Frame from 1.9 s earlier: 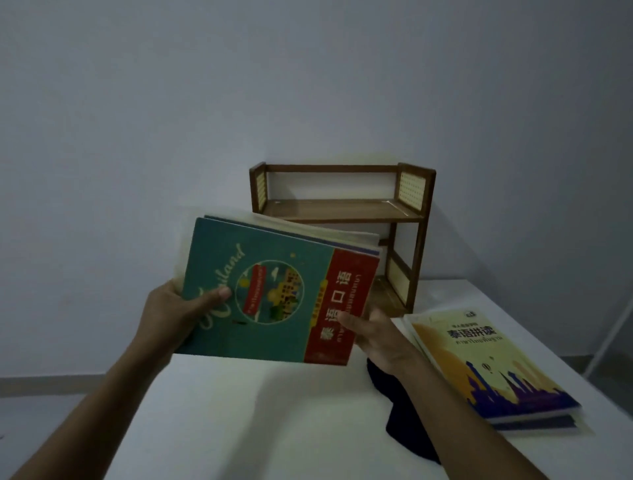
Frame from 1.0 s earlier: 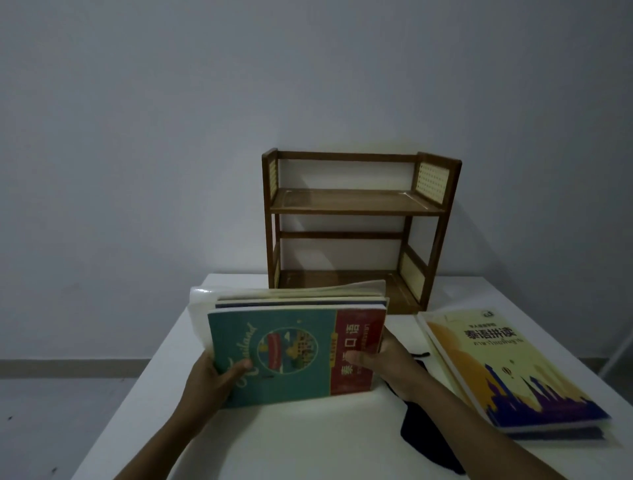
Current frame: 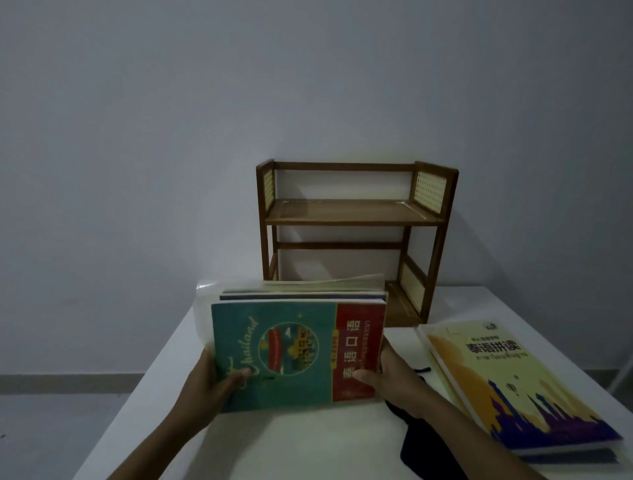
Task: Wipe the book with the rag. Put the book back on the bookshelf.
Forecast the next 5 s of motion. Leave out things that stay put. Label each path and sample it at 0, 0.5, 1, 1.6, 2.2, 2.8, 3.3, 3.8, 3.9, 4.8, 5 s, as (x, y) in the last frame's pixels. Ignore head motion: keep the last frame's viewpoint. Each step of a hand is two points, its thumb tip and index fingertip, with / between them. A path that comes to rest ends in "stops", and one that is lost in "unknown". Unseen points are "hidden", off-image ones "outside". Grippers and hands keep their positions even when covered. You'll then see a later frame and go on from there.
stack of books with teal and red cover: (297, 349) (349, 198) (351, 207) (355, 205) stops
stack of books with yellow and purple cover: (512, 384) (512, 384) (512, 384) (512, 384) (512, 384) (512, 384) (512, 384) (513, 388) (514, 390) (524, 385) (527, 350)
left hand: (250, 370)/(241, 347) (311, 206)/(298, 208) (313, 198)/(301, 206) (311, 221)/(305, 191) (318, 211)/(304, 187) (313, 204)/(300, 192) (422, 273)/(413, 253) (484, 365)/(466, 357) (483, 366)/(461, 355) (473, 343)/(443, 341) (472, 316)/(457, 312)
right hand: (352, 371)/(356, 339) (408, 212)/(410, 203) (406, 195)/(413, 201) (402, 215)/(412, 197) (395, 211)/(401, 197) (402, 206)/(407, 195) (474, 279)/(479, 258) (524, 357)/(525, 350) (524, 358)/(524, 355) (530, 329)/(526, 348) (543, 297)/(533, 311)

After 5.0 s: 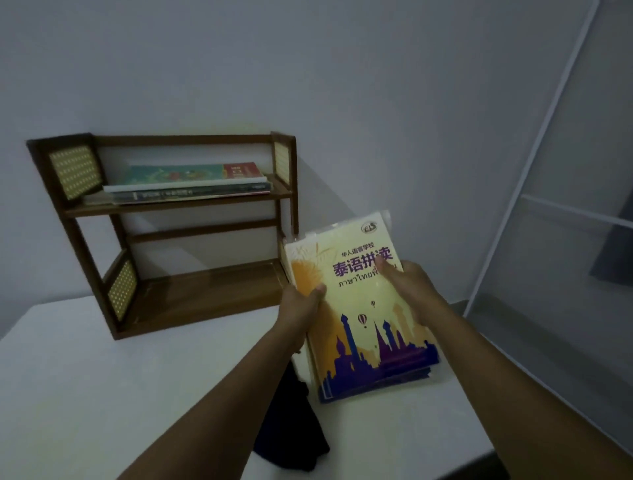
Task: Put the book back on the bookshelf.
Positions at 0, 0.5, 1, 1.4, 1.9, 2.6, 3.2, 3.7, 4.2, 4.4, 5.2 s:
stack of books with yellow and purple cover: (360, 309) (175, 283) (130, 336) (114, 351) (108, 355) (104, 356) (45, 336) (82, 391) (89, 374) (99, 380) (201, 285)
left hand: (322, 285)/(313, 282) (134, 262)/(114, 243) (88, 325)/(66, 302) (84, 341)/(76, 315) (79, 354)/(75, 322) (129, 299)/(117, 270) outside (12, 407)/(30, 384) (18, 415)/(24, 376) (29, 425)/(32, 383) (164, 296)/(161, 308)
right hand: (376, 256)/(373, 270) (221, 238)/(225, 230) (183, 297)/(189, 283) (162, 326)/(171, 313) (153, 342)/(177, 318) (156, 354)/(186, 322) (162, 333)/(178, 312) (191, 375)/(197, 340) (195, 361)/(203, 318) (200, 371)/(208, 331) (249, 279)/(257, 278)

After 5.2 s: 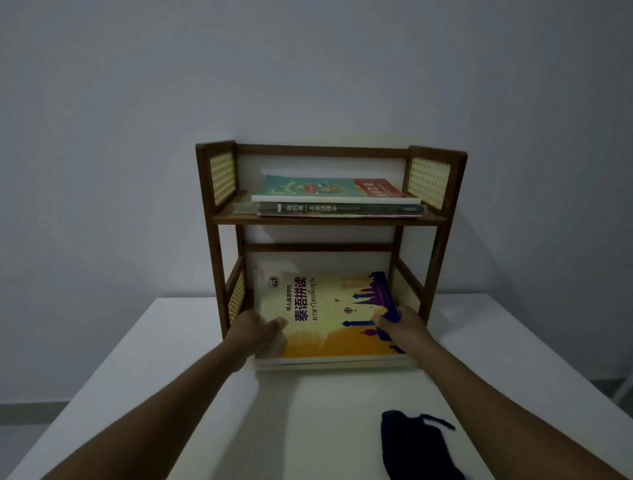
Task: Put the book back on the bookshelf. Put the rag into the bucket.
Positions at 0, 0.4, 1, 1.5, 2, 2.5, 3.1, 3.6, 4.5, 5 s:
stack of books with yellow and purple cover: (331, 317) (325, 325) (323, 312) (316, 304) stops
dark navy rag: (417, 447) (417, 447) (417, 447) (417, 447) (403, 457) (366, 395) (366, 418) (321, 393) outside outside
left hand: (284, 318)/(278, 330) (282, 328)/(267, 316) (272, 339)/(269, 320) (300, 353)/(285, 327) (412, 443)/(396, 440) (382, 381)/(378, 393) (367, 434)/(348, 424) (311, 398)/(311, 363) unknown
right hand: (373, 314)/(378, 313) (365, 316)/(381, 307) (377, 341)/(379, 316) (406, 362)/(425, 347) (416, 438)/(417, 442) (414, 378)/(400, 369) (416, 415)/(416, 392) (319, 369)/(295, 372) unknown

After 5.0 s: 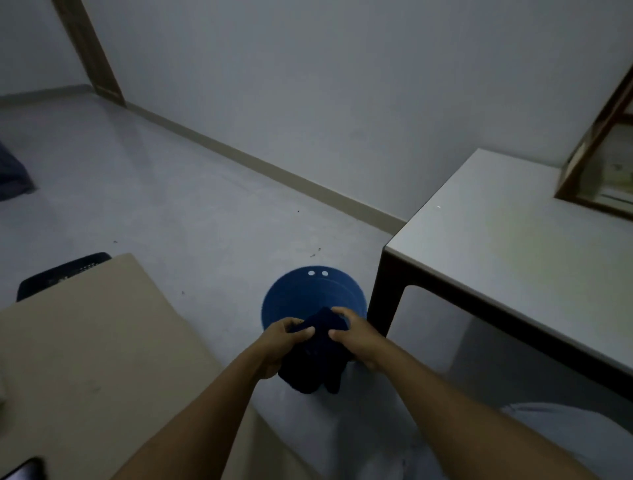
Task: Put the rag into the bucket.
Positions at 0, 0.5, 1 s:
dark navy rag: (316, 352) (315, 368) (316, 365)
left hand: (317, 331)/(312, 329) (324, 348)/(312, 343) (310, 362)/(314, 342)
right hand: (327, 331)/(328, 306) (321, 357)/(323, 337) (324, 362)/(320, 340)

